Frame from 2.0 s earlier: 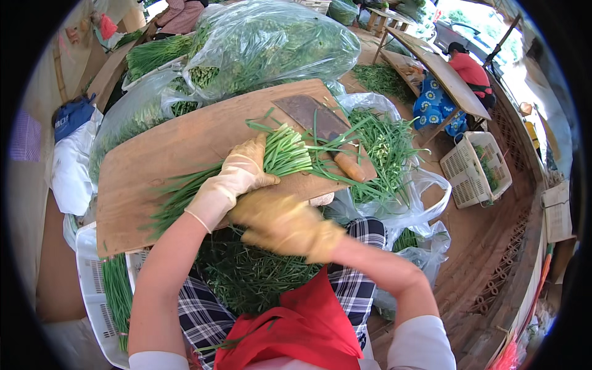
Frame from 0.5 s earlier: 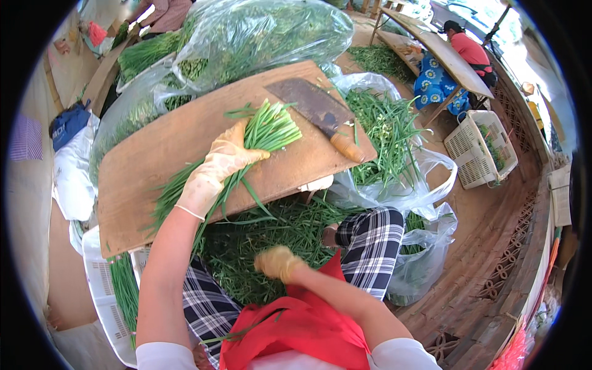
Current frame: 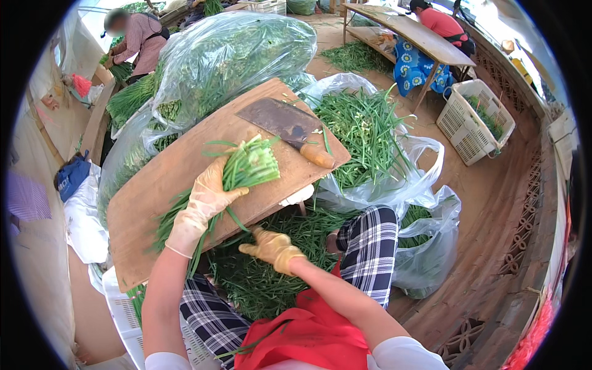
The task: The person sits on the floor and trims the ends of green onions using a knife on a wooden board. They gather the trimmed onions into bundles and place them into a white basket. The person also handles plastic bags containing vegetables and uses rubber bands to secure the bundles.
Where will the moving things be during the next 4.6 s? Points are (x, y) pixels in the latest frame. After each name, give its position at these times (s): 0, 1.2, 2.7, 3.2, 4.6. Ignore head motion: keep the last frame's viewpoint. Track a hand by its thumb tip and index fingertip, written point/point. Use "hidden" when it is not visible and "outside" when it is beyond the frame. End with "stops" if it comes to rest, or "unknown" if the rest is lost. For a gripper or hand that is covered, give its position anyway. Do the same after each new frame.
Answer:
bunch of green onions: (220, 190) (215, 230) (182, 252) (150, 205) (138, 291)
left hand: (246, 192)/(230, 154) (222, 239)/(240, 221) (157, 216)/(189, 196) (84, 158)/(94, 144) (57, 275)/(55, 261)
right hand: (242, 247)/(253, 226) (248, 262)/(238, 211) (214, 164)/(184, 139) (257, 266)/(246, 245) (299, 252)/(298, 262)

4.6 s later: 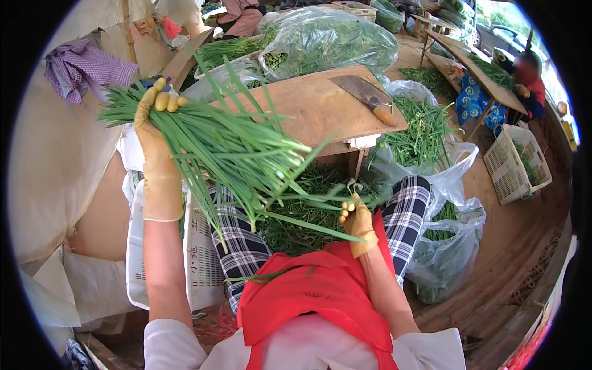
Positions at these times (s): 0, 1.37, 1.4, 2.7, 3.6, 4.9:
bunch of green onions: (217, 143) (204, 151) (199, 153) (181, 180) (207, 196) (209, 192)
left hand: (152, 93)/(161, 82) (130, 115)/(135, 106) (127, 116)/(132, 110) (96, 144)/(93, 152) (124, 142)/(122, 147) (138, 143)/(136, 144)
right hand: (351, 191)/(347, 199) (327, 192)/(321, 192) (339, 186)/(330, 189) (321, 206)/(321, 193) (327, 194)/(292, 179) (278, 205)/(278, 194)

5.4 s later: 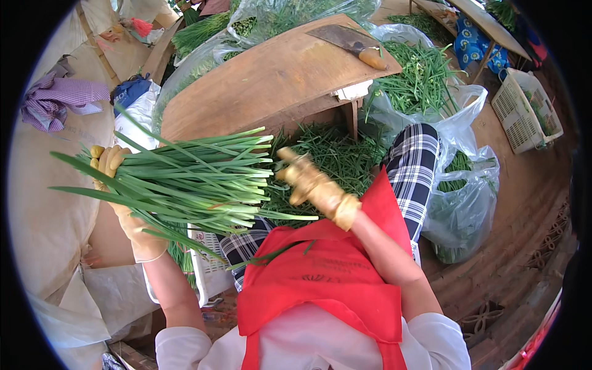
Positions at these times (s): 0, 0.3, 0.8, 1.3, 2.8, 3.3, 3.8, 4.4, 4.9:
bunch of green onions: (180, 180) (176, 178) (167, 168) (173, 153) (175, 146) (183, 142) (172, 143) (181, 147) (182, 143)
single green onion stalk: hidden hidden (340, 105) (280, 79) stops
left hand: (125, 159)/(125, 154) (133, 156)/(129, 154) (105, 144)/(106, 137) (113, 129)/(116, 120) (110, 122)/(114, 109) (120, 111)/(125, 101) (109, 120)/(114, 106) (116, 122)/(123, 109) (120, 110)/(128, 96)
right hand: (286, 172)/(284, 157) (333, 141)/(311, 145) (349, 143)/(328, 146) (277, 155)/(273, 154) (284, 168)/(286, 171) (245, 180)/(242, 173) (307, 144)/(303, 144) (344, 127)/(322, 132) (274, 141)/(270, 122)

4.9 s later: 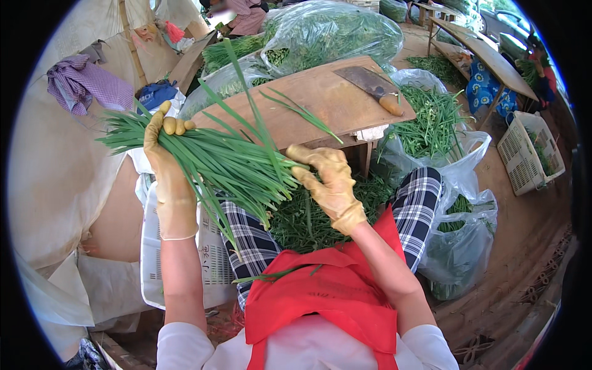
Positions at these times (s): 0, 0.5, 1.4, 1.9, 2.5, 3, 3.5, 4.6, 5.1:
bunch of green onions: (213, 159) (210, 164) (240, 146) (231, 153) (197, 166) (201, 180) (204, 190) (195, 196) (194, 198)
left hand: (159, 115)/(168, 103) (164, 120)/(177, 107) (214, 93)/(226, 88) (183, 104)/(195, 93) (133, 128)/(138, 113) (130, 134)/(135, 123) (139, 143)/(143, 139) (120, 155)/(121, 149) (122, 159)/(122, 157)
right hand: (298, 173)/(297, 154) (423, 145)/(406, 174) (298, 175)/(293, 166) (316, 170)/(314, 170) (316, 176)/(317, 160) (313, 175)/(309, 168) (302, 187)/(295, 183) (334, 219)/(341, 218) (342, 184)/(333, 186)

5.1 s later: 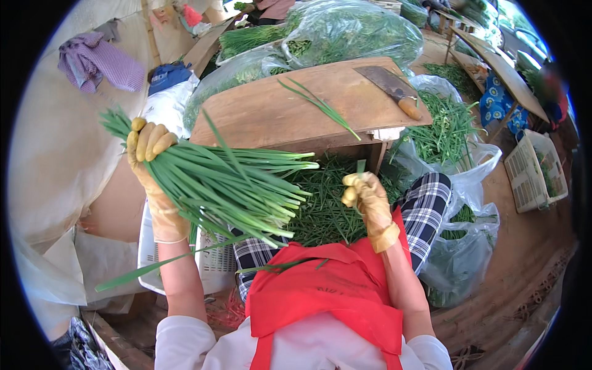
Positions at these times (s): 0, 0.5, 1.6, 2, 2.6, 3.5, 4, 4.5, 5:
bunch of green onions: (208, 180) (220, 180) (225, 162) (220, 160) (212, 159) (219, 183) (221, 193) (214, 189) (204, 199)
left hand: (135, 134)/(136, 131) (152, 128)/(157, 121) (176, 117)/(181, 107) (165, 118)/(170, 107) (147, 119)/(149, 116) (150, 122)/(155, 125) (155, 131)/(155, 142) (133, 137)/(130, 150) (116, 170)/(115, 177)
right hand: (356, 180)/(348, 181) (318, 184)/(308, 192) (336, 170)/(329, 167) (332, 190)/(309, 199) (325, 221)/(326, 204) (295, 218)/(287, 206) (288, 220)/(277, 207) (309, 210)/(304, 199) (343, 170)/(323, 167)

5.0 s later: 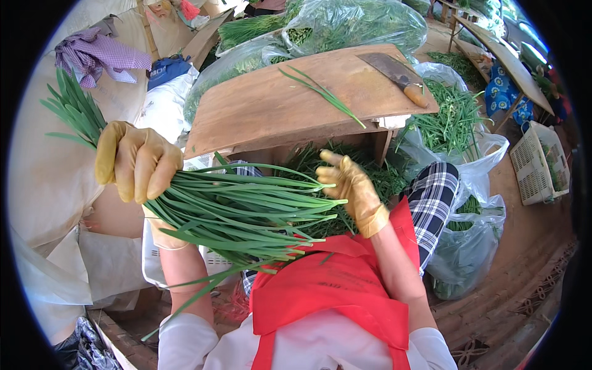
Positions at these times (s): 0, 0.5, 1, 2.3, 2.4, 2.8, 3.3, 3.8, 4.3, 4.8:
bunch of green onions: (199, 196) (214, 203) (199, 201) (209, 184) (209, 185) (211, 193) (205, 185) (200, 194) (223, 188) (216, 180)
left hand: (106, 172)/(105, 179) (125, 182)/(122, 188) (99, 187)/(99, 189) (115, 140)/(115, 143) (114, 140)/(115, 143) (121, 144)/(123, 160) (114, 144)/(114, 150) (110, 145)/(110, 158) (151, 128)/(153, 141) (138, 123)/(137, 136)
right hand: (347, 159)/(325, 157) (318, 130)/(301, 139) (298, 232)/(283, 204) (288, 221)/(271, 203) (292, 214)/(275, 198) (334, 213)/(322, 212) (386, 182)/(377, 184) (331, 188)/(322, 169) (305, 193)/(303, 190) (342, 151)/(318, 154)

